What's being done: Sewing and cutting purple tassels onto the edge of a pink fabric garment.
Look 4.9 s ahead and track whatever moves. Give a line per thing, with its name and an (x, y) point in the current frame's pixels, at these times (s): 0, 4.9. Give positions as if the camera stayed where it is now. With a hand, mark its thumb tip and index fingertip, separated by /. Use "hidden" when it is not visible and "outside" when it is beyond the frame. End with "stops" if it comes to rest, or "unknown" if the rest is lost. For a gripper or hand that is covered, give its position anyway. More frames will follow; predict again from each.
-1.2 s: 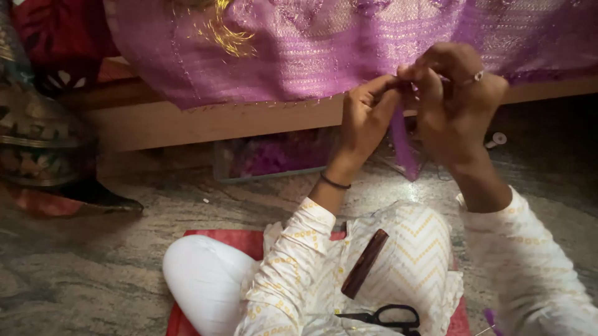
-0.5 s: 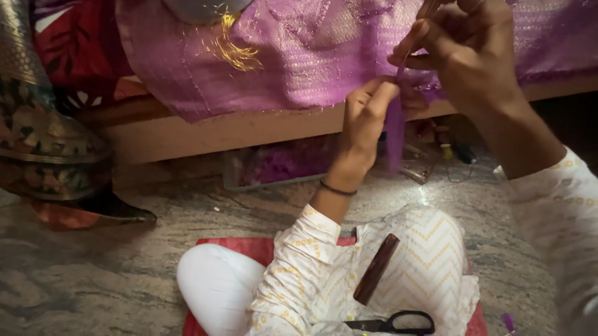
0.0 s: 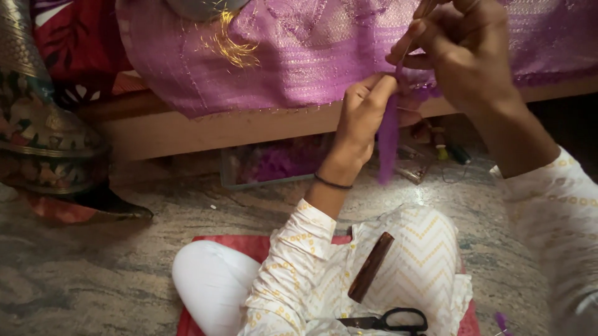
purple thread bundle: (389, 131) (446, 168)
left hand: (394, 77)/(413, 82) (380, 119)/(372, 116)
right hand: (418, 17)/(416, 18) (548, 329)/(528, 326)

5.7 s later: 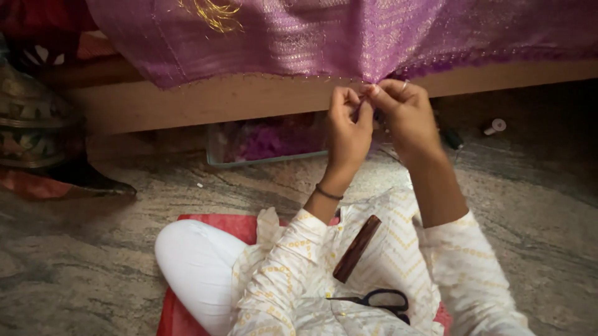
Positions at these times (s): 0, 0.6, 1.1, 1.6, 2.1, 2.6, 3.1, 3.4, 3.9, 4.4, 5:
purple thread bundle: (366, 107) (386, 98) (391, 93) (388, 110) (369, 138) (393, 123) (381, 119) (379, 118) (385, 123) (369, 108) (380, 118)
brown comb: (357, 248) (357, 248) (357, 248) (357, 248) (357, 248) (357, 248) (357, 248) (357, 248) (357, 248) (363, 238) (399, 228)
left hand: (370, 100)/(358, 100) (382, 86)/(383, 85) (384, 83)/(378, 85) (381, 89)/(379, 87) (382, 85)/(397, 92) (376, 93)/(386, 93) (378, 111)/(386, 105) (372, 113)/(374, 106) (384, 95)/(393, 93) (375, 68)/(384, 72) (387, 82)/(398, 81)
right hand: (375, 88)/(367, 92) (386, 101)/(378, 96) (389, 99)/(382, 93) (390, 98)/(381, 94) (393, 102)/(381, 105) (406, 133)/(390, 141) (391, 132)/(384, 126) (385, 102)/(375, 105) (385, 110)/(373, 117) (369, 229)/(361, 222) (395, 228)/(395, 224)

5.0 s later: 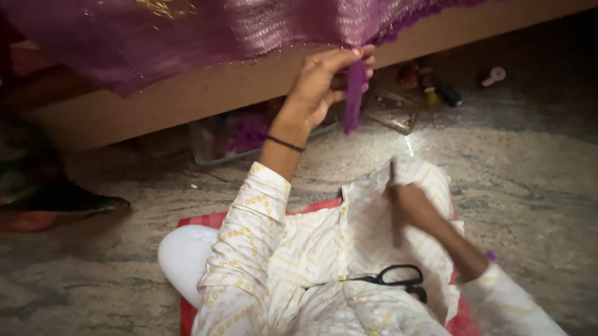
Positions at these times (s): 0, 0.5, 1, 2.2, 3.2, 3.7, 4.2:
purple thread bundle: (354, 93) (351, 100) (353, 97) (353, 96) (354, 97) (353, 96) (352, 106)
brown comb: (395, 203) (427, 46) (419, 58) (434, 83) (437, 91) (420, 88) (430, 59)
left hand: (354, 53)/(368, 50) (350, 57)/(364, 57) (351, 58)/(365, 59) (360, 63)/(372, 62) (357, 64)/(371, 63) (350, 60)/(361, 59) (348, 62)/(362, 62)
right hand: (393, 203)/(393, 199) (388, 82)/(384, 61) (388, 84)/(383, 67) (394, 74)/(377, 66) (396, 86)/(377, 80) (405, 103)/(404, 85) (385, 88)/(373, 79)

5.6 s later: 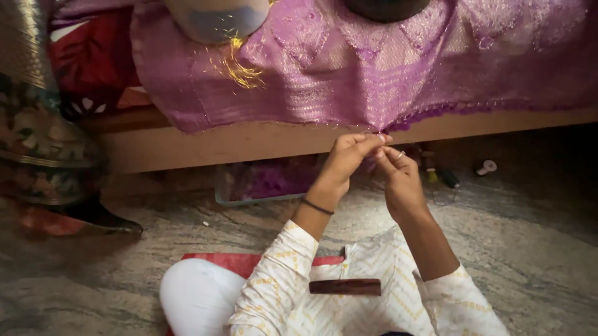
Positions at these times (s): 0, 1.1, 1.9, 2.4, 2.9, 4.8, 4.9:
purple thread bundle: (374, 157) hidden hidden (374, 180) (378, 145) (356, 162) (355, 166)
left hand: (378, 140)/(388, 141) (388, 153)/(386, 157) (376, 157)/(373, 166) (388, 145)/(391, 145) (380, 137)/(383, 137) (366, 138)/(368, 139) (365, 139)/(370, 142)
right hand: (379, 151)/(368, 149) (300, 74)/(296, 68) (343, 73)/(342, 79) (352, 178)/(354, 163) outside/(355, 332) (460, 243)/(456, 241) (412, 178)/(411, 179)

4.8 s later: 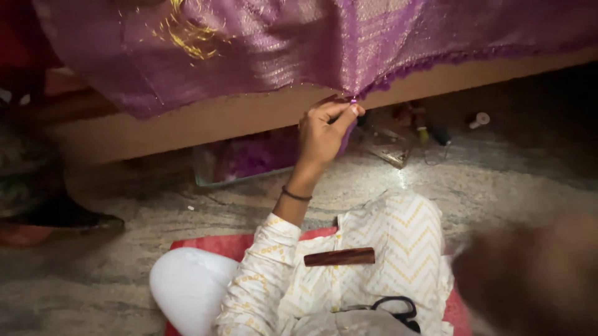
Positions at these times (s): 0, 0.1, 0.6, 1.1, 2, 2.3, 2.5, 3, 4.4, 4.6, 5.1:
purple thread bundle: (347, 135) (346, 140) (345, 142) (335, 132) (335, 117) (327, 124) (327, 122) (331, 115) (338, 120) (350, 123) (342, 141)
gold thread strand: hidden hidden (352, 108) (349, 108) (345, 107) (344, 105) (343, 103) (341, 99) hidden (352, 105) (348, 108)
left hand: (355, 107)/(358, 109) (355, 109)/(360, 111) (349, 113)/(356, 115) (348, 121)/(348, 118) (339, 112)/(339, 111) (334, 113)/(336, 110) (334, 111)/(335, 108) (336, 110)/(335, 109) (351, 109)/(344, 106) (352, 110)/(348, 117) (346, 111)/(343, 116)
right hand: (458, 230)/(454, 227) (403, 154)/(403, 155) (359, 111)/(359, 105) (326, 113)/(334, 102) (358, 118)/(354, 105) (324, 92)/(324, 89) (339, 97)/(335, 94) (356, 116)/(345, 100) (358, 107)/(348, 99) (364, 122)/(358, 107) (358, 115)/(352, 107)

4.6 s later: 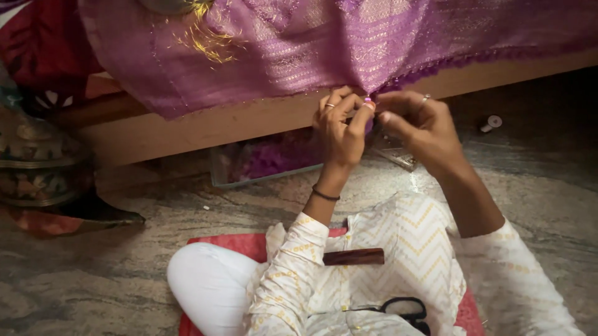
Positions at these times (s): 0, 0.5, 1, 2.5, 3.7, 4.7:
purple thread bundle: (369, 119) (360, 138) (359, 127) (364, 138) (377, 123) (377, 123)
gold thread strand: (372, 102) (366, 105) (373, 112) (366, 106) (365, 91) (377, 96)
left hand: (371, 106)/(366, 114) (365, 107)/(362, 113) (371, 118)/(363, 110) (354, 101)/(355, 101) (365, 101)/(360, 96) (366, 90)/(369, 98)
right hand: (383, 118)/(377, 104) (376, 112)/(370, 104) (369, 103)/(368, 104) (379, 107)/(380, 106) (376, 98)/(373, 89) (407, 91)/(409, 87)

